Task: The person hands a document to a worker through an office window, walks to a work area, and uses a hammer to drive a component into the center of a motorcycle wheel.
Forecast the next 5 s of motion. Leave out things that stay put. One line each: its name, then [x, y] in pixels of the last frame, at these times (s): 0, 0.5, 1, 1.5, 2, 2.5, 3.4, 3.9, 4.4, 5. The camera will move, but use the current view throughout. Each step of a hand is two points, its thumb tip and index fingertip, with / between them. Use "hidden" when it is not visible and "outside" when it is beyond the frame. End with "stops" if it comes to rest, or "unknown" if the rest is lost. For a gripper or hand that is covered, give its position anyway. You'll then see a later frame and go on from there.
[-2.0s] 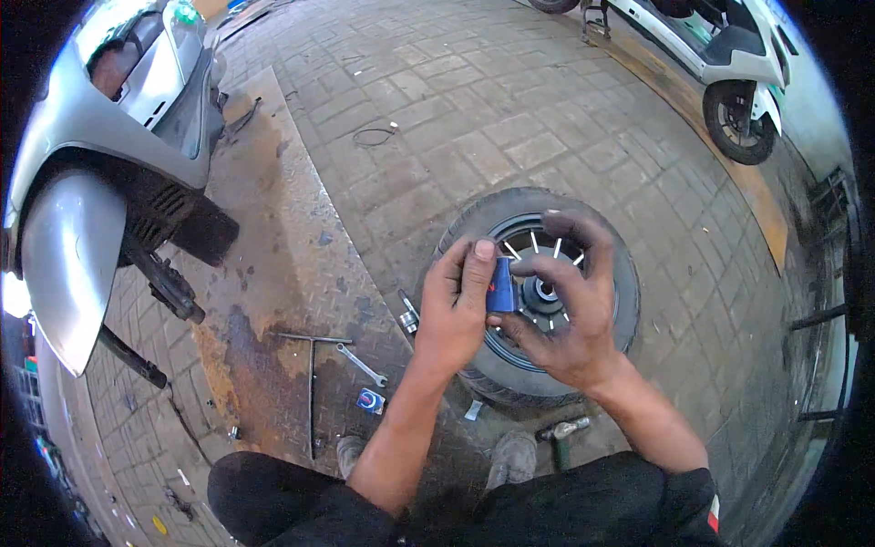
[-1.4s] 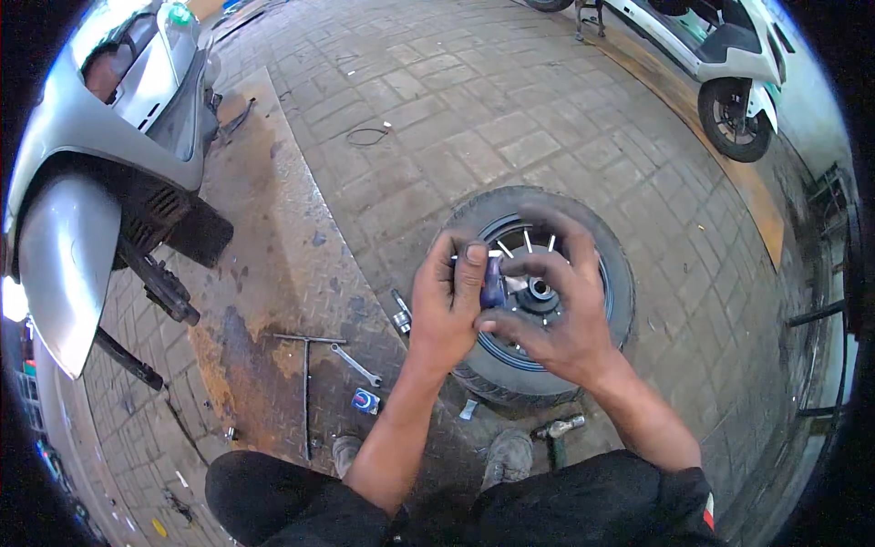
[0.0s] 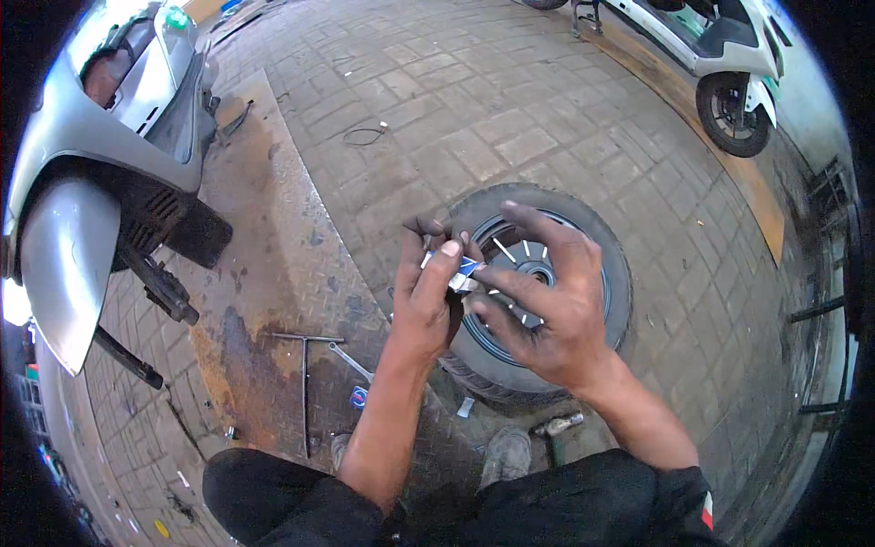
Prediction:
small blue cardboard box: [462, 273] [455, 280] [482, 279] [489, 280] [397, 271] stops
wheel bearing with red seal: hidden hidden hidden hidden [484, 281] [470, 291] [490, 285] [485, 292] [450, 306] [488, 322]
clear plastic wrapper: hidden hidden hidden hidden [482, 278] [475, 288] [492, 283] [451, 323] [420, 353] [420, 353]
left hand: [454, 240]/[442, 229] [436, 239]/[442, 234] [461, 252]/[455, 250] [471, 258]/[459, 241] [494, 295]/[496, 250] [484, 305]/[478, 264] [496, 291]/[496, 272] [479, 265]/[495, 273] [456, 274]/[453, 284] [483, 295]/[477, 299]
right hand: [492, 304]/[495, 275] [481, 320]/[477, 301] [515, 293]/[514, 263] [507, 299]/[510, 271] [511, 284]/[518, 261] [545, 266]/[545, 254] [497, 314]/[514, 280] [493, 308]/[504, 304] [465, 359]/[476, 326] [489, 338]/[510, 308]

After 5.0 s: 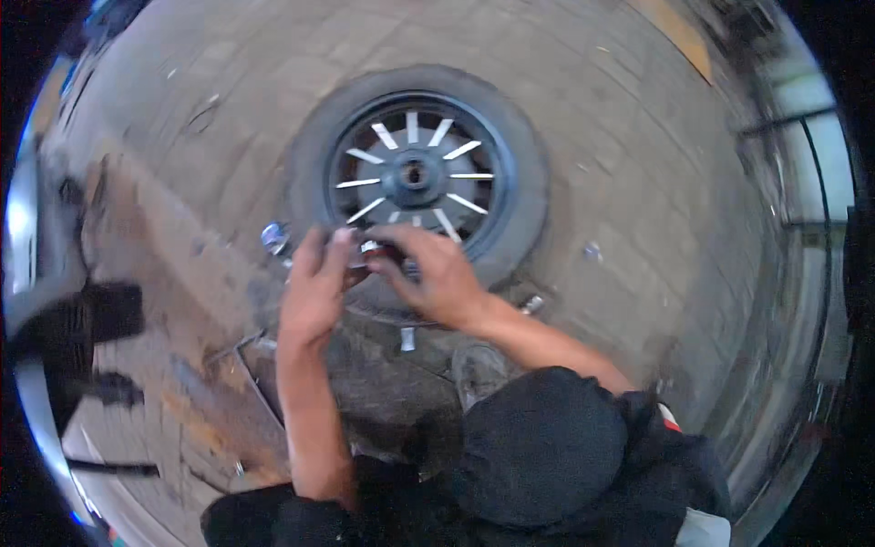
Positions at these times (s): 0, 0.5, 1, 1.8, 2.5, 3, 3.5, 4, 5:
wheel bearing with red seal: [366, 250] [577, 264] [596, 245] [431, 172] [425, 167] [430, 174] [425, 173] [425, 173] hidden
chrome socket: [304, 279] [304, 279] [304, 279] [304, 279] [304, 279] [304, 279] [298, 274] [266, 230] [436, 167]
ball-peen hammer with green handle: [528, 309] [528, 309] [528, 309] [528, 309] [528, 309] [528, 309] [528, 309] [546, 345] [566, 239]
left hand: [342, 223]/[351, 227] [285, 292]/[278, 286] [290, 279]/[278, 276] [291, 287]/[271, 274] [296, 280]/[278, 269] [303, 283]/[285, 271] [313, 280]/[288, 270] [278, 225]/[275, 217] [452, 184]/[427, 159]
right hand: [374, 268]/[381, 225] [566, 263]/[563, 257] [579, 246]/[592, 240] [441, 173]/[444, 147] [428, 186]/[434, 157] [440, 194]/[432, 169] [533, 238]/[544, 212] [547, 364]/[566, 347] [565, 258]/[568, 247]

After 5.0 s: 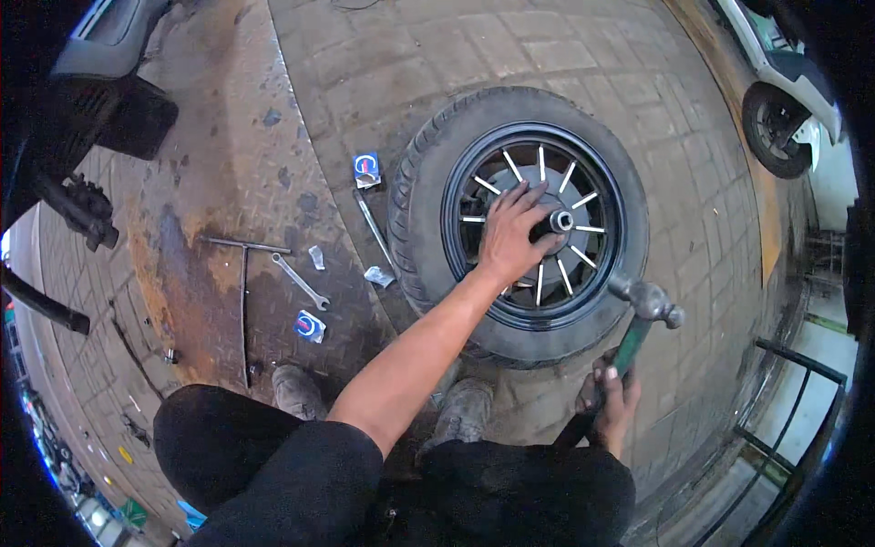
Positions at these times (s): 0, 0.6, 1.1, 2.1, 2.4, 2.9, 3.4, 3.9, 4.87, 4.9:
ball-peen hammer with green handle: [623, 358] [639, 322] [620, 298] [731, 315] [621, 293] [661, 347] [629, 306] [727, 287] [637, 322] [636, 321]
right hand: [608, 368]/[610, 357] [650, 325]/[633, 314] [622, 300]/[617, 298] [769, 299]/[750, 283] [618, 275]/[632, 273] [668, 347]/[650, 344] [627, 308]/[622, 304] [730, 289]/[710, 283] [636, 328]/[620, 325] [634, 327]/[619, 324]

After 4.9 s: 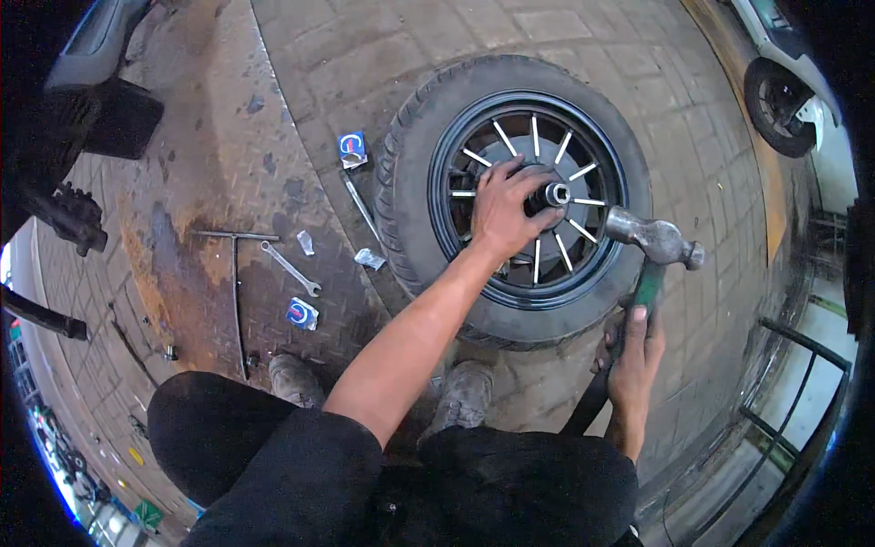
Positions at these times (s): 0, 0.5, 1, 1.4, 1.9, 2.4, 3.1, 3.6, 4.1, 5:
chrome socket: [555, 194] [550, 193] [553, 194] [555, 194] [551, 192] [556, 194] [552, 201] [557, 196] [556, 194] [312, 211]
ball-peen hammer with green handle: [641, 301] [758, 234] [647, 265] [663, 289] [758, 276] [691, 276] [612, 247] [684, 277] [670, 257] [570, 402]
left hand: [560, 217]/[552, 180] [552, 215]/[546, 178] [556, 216]/[549, 180] [559, 216]/[551, 179] [554, 216]/[544, 179] [555, 214]/[550, 180] [559, 221]/[552, 185] [559, 215]/[554, 178] [559, 214]/[557, 177] [329, 221]/[300, 203]
right hand: [639, 307]/[623, 303] [763, 236]/[746, 229] [643, 268]/[646, 268] [660, 291]/[645, 291] [693, 267]/[701, 258] [682, 269]/[665, 276] [601, 248]/[616, 249] [678, 268]/[666, 268] [654, 246]/[675, 238] [512, 322]/[506, 284]

